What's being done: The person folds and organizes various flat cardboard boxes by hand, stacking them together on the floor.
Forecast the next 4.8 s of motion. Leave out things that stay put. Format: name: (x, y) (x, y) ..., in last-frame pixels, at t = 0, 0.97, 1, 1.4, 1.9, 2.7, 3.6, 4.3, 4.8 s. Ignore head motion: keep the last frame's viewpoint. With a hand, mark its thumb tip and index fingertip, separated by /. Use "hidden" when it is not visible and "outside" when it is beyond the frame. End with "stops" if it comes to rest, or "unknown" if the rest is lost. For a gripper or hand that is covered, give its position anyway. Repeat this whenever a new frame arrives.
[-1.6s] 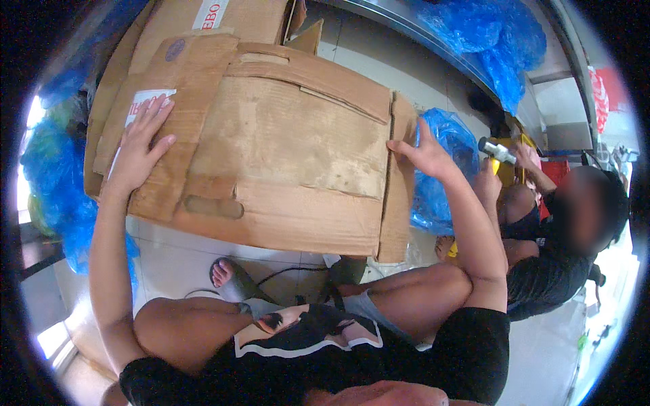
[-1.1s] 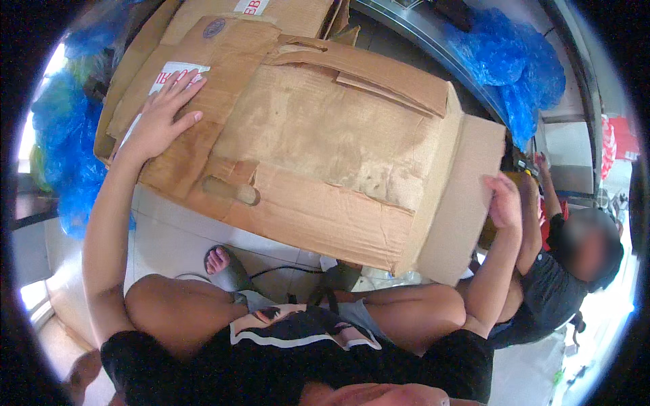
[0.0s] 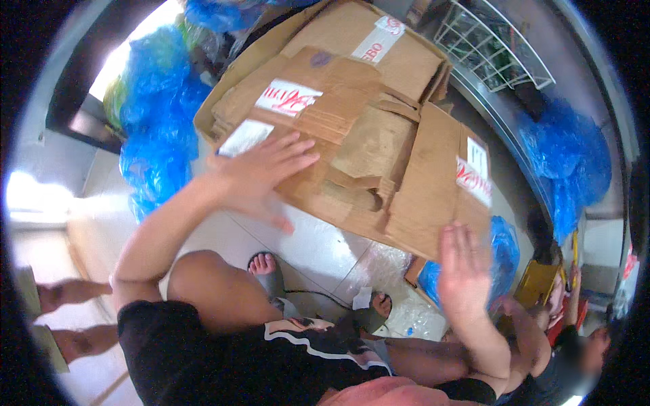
flattened cardboard box with red-lettered tape: (361, 152) (358, 68) (335, 69) (300, 60) (326, 61) (336, 103) (356, 97) stops
blue plastic liner bag: (498, 259) (498, 259) (498, 259) (498, 259) (498, 259) (498, 259) (498, 259) (516, 236) (517, 268)
left hand: (292, 197)/(312, 159) (148, 30)/(161, 28) (185, 25)/(195, 30) (206, 4)/(225, 9) outside/(198, 1) (250, 69)/(248, 57) (311, 139)/(326, 106) (419, 257)/(444, 225) (435, 234)/(431, 237)
right hand: (450, 258)/(452, 228) outside outside (433, 37)/(435, 44) (547, 48)/(527, 35) (410, 80)/(426, 72) (454, 224)/(487, 207) (424, 262)/(421, 259) (435, 258)/(451, 219)

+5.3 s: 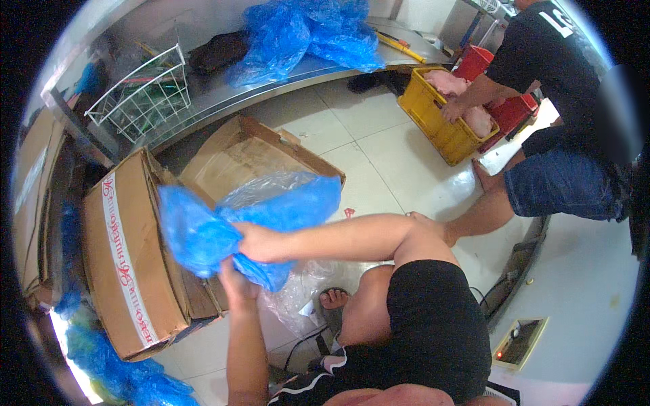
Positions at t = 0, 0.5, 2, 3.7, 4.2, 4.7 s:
blue plastic liner bag: (249, 225) (45, 283) outside stops
stained cardboard tray box: (249, 162) (249, 162) (277, 244) (187, 203) (135, 275) (129, 284)
right hand: (230, 254)/(215, 235) (257, 238)/(267, 218) (311, 256)/(308, 244) (358, 41)/(337, 50) (216, 177)/(206, 153) (261, 323)/(226, 317)

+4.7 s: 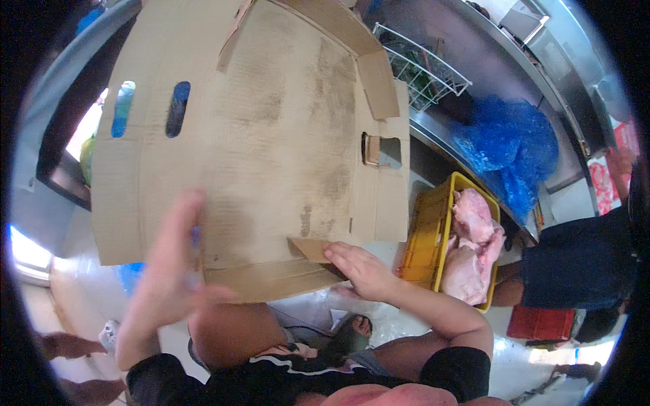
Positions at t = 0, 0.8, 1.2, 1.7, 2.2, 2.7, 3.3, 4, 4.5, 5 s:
stained cardboard tray box: (274, 147) (316, 160) (364, 171) (372, 193) (372, 187) (363, 177) (394, 167) (367, 184) (342, 213) (340, 211)
left hand: (220, 280)/(187, 199) (249, 262)/(258, 249) (299, 30)/(358, 24) (332, 80)/(355, 79) (375, 73)/(375, 57) (371, 70)/(372, 63) (390, 46)/(390, 35) (413, 111)/(407, 93) (367, 163)/(371, 138) (364, 156)/(368, 134)
right hand: (340, 280)/(330, 253) (294, 295)/(277, 254) (316, 298)/(298, 255) (317, 299)/(297, 269) (323, 299)/(299, 272) (454, 154)/(457, 158) (507, 143)/(498, 155) (447, 116)/(415, 111) (418, 219)/(431, 204) (425, 230)/(438, 217)

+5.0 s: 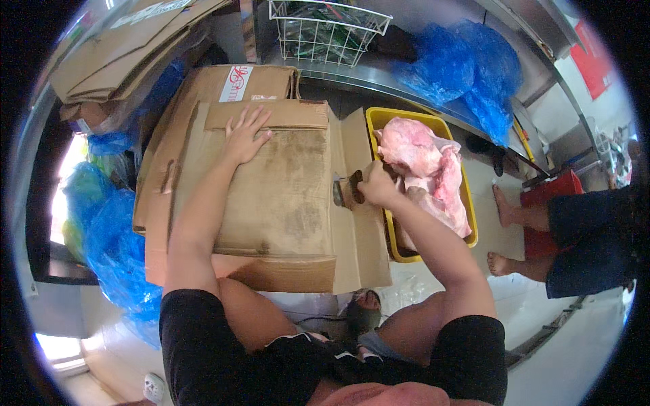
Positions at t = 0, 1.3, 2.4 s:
stained cardboard tray box: (269, 193) (270, 198) (244, 191)
left hand: (273, 133)/(272, 111) (277, 122)/(272, 111) (197, 172)/(172, 147)
right hand: (366, 181)/(378, 163) (306, 156)/(295, 148) (275, 158)/(276, 133)

